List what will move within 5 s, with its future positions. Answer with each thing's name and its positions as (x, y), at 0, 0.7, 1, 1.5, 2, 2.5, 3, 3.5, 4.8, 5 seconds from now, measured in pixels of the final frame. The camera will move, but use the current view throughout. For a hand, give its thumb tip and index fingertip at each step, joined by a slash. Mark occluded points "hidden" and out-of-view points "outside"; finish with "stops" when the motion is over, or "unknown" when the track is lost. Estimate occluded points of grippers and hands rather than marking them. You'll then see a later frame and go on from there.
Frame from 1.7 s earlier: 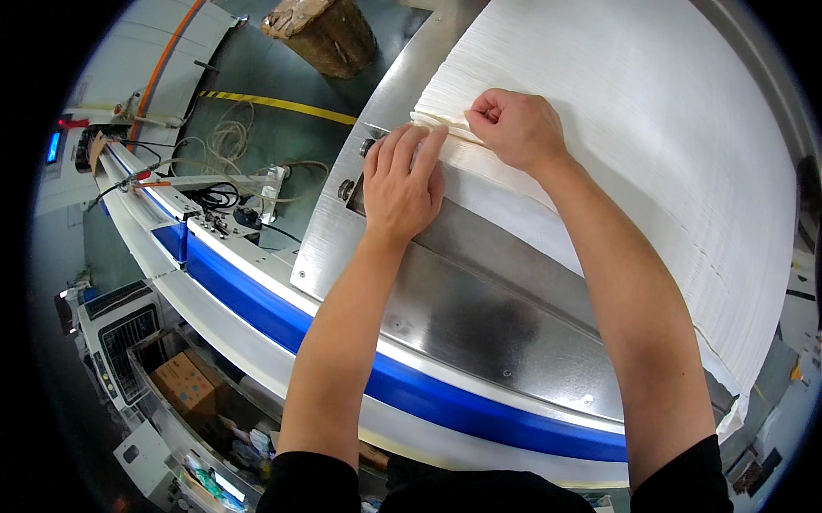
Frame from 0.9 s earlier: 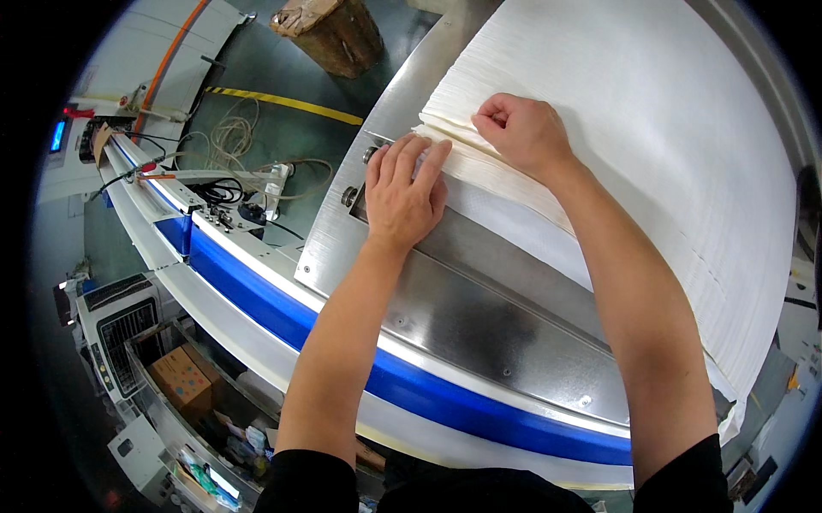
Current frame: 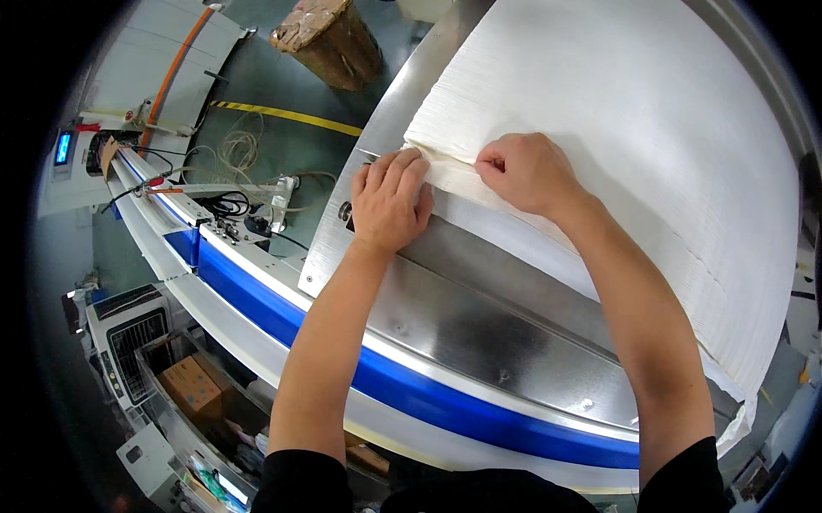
bundle of folded white paper: (516, 212) (516, 216) (579, 265) (617, 302) (622, 331) (612, 326) (628, 359) (536, 444) (500, 418) (448, 390)
left hand: (423, 186)/(425, 162) (418, 197)/(426, 168) (404, 202)/(422, 175) (380, 160)/(384, 152) (321, 145)/(321, 145) (318, 158)/(327, 152) (269, 176)/(290, 166) (271, 350)/(274, 345) (329, 306)/(322, 292) (339, 292)/(330, 273)
right hand: (487, 164)/(490, 169) (483, 159)/(486, 161) (535, 231)/(545, 233) (723, 357)/(714, 368) (734, 393)/(733, 392) (733, 407)/(734, 401) (747, 440)/(749, 432) (694, 475)/(692, 474) (644, 464)/(650, 454) (642, 460)/(651, 455)

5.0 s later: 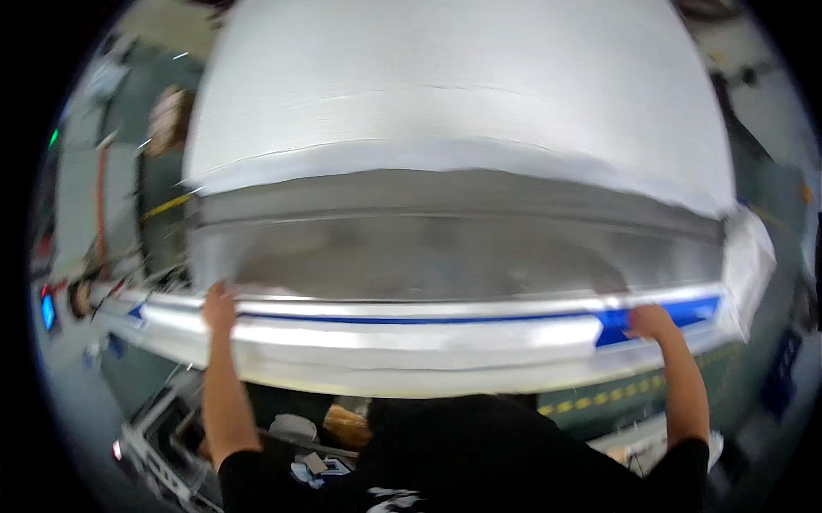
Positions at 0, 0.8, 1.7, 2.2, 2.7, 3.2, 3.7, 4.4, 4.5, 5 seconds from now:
bundle of folded white paper: hidden (268, 170) (253, 155) (260, 153) (266, 162) (403, 166) (541, 190) (508, 189) (501, 192) (482, 334)
left hand: (235, 287)/(229, 278) (278, 213)/(268, 201) (225, 178)/(212, 157) (226, 182)/(218, 160) (228, 191)/(220, 174) (218, 203)/(226, 177) (204, 193)/(207, 190) (192, 200)/(198, 191) (171, 205)/(180, 193) (186, 328)/(193, 322)
right hand: (627, 339)/(639, 329) (243, 155)/(250, 150) (233, 138)/(238, 135) (235, 137)/(240, 134) (227, 147)/(233, 143) (485, 147)/(501, 161) (695, 194)/(695, 212) (736, 238)/(731, 226) (744, 236)/(740, 222) (733, 317)/(729, 309)

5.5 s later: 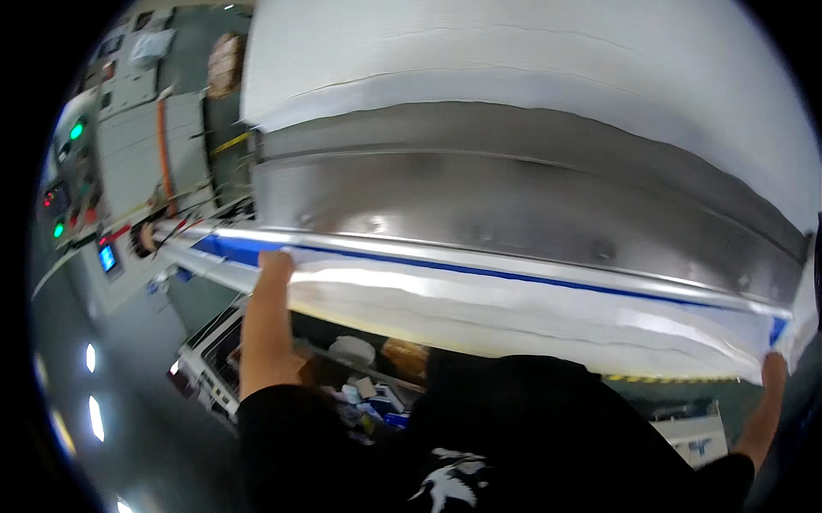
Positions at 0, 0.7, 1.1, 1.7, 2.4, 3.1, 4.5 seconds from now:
bundle of folded white paper: (495, 303) (530, 297) (435, 281) (435, 281) (435, 281) (435, 281) hidden
bundle of folded white paper: hidden hidden hidden hidden (318, 96) (325, 91) (627, 148)
left hand: (282, 266)/(279, 264) (282, 220)/(282, 213) (296, 204)/(286, 193) (331, 152)/(315, 139) (328, 152)/(310, 136) (281, 122)/(267, 106) (257, 138)/(259, 139)
right hand: (769, 355)/(769, 357) (721, 348)/(723, 330) (709, 308)/(715, 307) (395, 126)/(406, 123) (281, 85)/(289, 80) (283, 79)/(289, 75) (790, 205)/(788, 219)

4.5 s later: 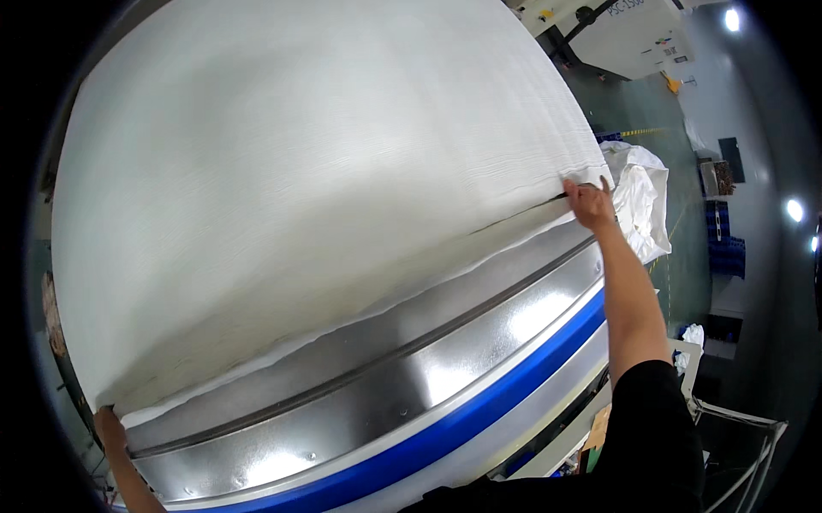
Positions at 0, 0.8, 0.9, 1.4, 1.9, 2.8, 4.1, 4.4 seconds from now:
bundle of folded white paper: (379, 285) (330, 344) (337, 358) (413, 451) (359, 459) (384, 441) stops
right hand: (569, 185)/(574, 195) (645, 187)/(636, 175) (661, 201)/(651, 187) (639, 292)/(635, 289) (633, 290)/(632, 290) (566, 340)/(563, 321) (100, 386)/(102, 375) (98, 377)/(101, 371)

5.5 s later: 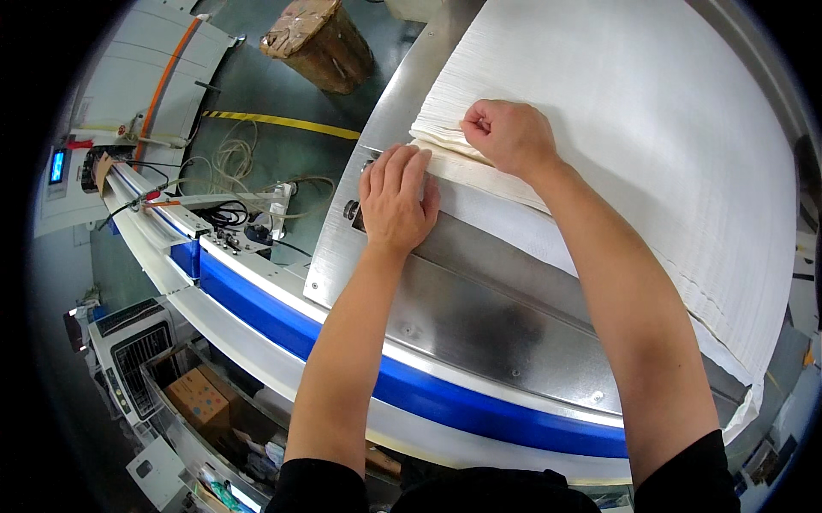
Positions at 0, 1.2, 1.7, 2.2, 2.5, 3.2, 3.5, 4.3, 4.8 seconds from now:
bundle of folded white paper: (511, 187) (514, 204) (511, 202) (510, 218) (598, 271) (642, 312) (649, 329) (639, 363) (549, 436)
left hand: (428, 182)/(426, 149) (425, 193)/(430, 153) (425, 193)/(428, 166) (420, 213)/(420, 191) (393, 212)/(412, 176) (343, 161)/(351, 154) (323, 155)/(326, 152) (272, 198)/(291, 182) (288, 361)/(290, 357)
right hand: (469, 125)/(473, 126) (476, 164)/(476, 146) (475, 155)/(477, 146) (480, 149)/(481, 141) (539, 249)/(545, 240) (735, 354)/(726, 363) (737, 383)/(735, 384) (748, 429)/(752, 418) (697, 463)/(696, 464)

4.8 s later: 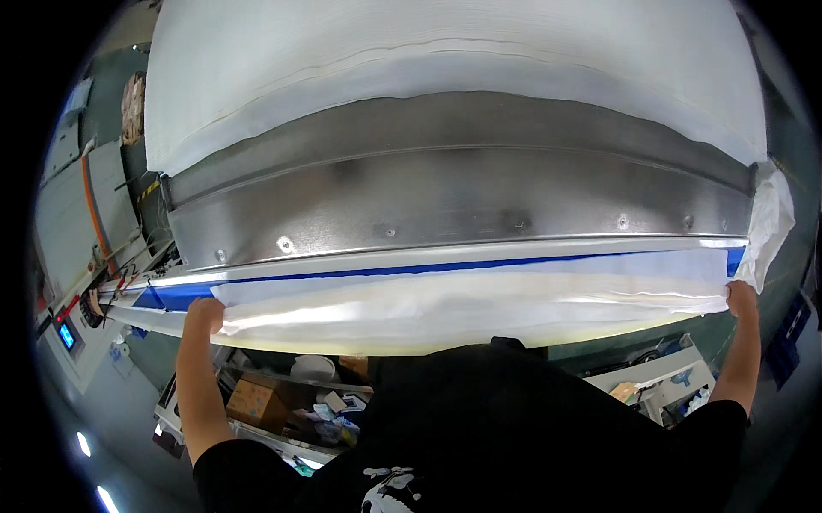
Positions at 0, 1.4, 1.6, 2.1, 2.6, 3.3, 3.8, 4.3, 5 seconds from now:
bundle of folded white paper: (475, 295) (373, 277) (373, 277) (373, 277) (373, 277) (373, 277) hidden hidden hidden
bundle of folded white paper: hidden hidden hidden hidden (213, 127) (211, 125) (214, 125) (212, 138) (343, 100)
left hand: (212, 321)/(218, 318) (219, 247)/(214, 236) (226, 202)/(213, 192) (231, 182)/(218, 172) (231, 183)/(216, 172) (185, 160)/(170, 146) (188, 159)/(174, 149) (191, 176)/(180, 167) (183, 183)/(186, 156)
right hand: (730, 290)/(729, 290) (659, 256)/(664, 261) (614, 225)/(618, 224) (211, 138)/(221, 132) (180, 124)/(187, 117) (181, 118)/(186, 111) (181, 118)/(187, 111) (181, 119)/(187, 114) (398, 67)/(426, 81)

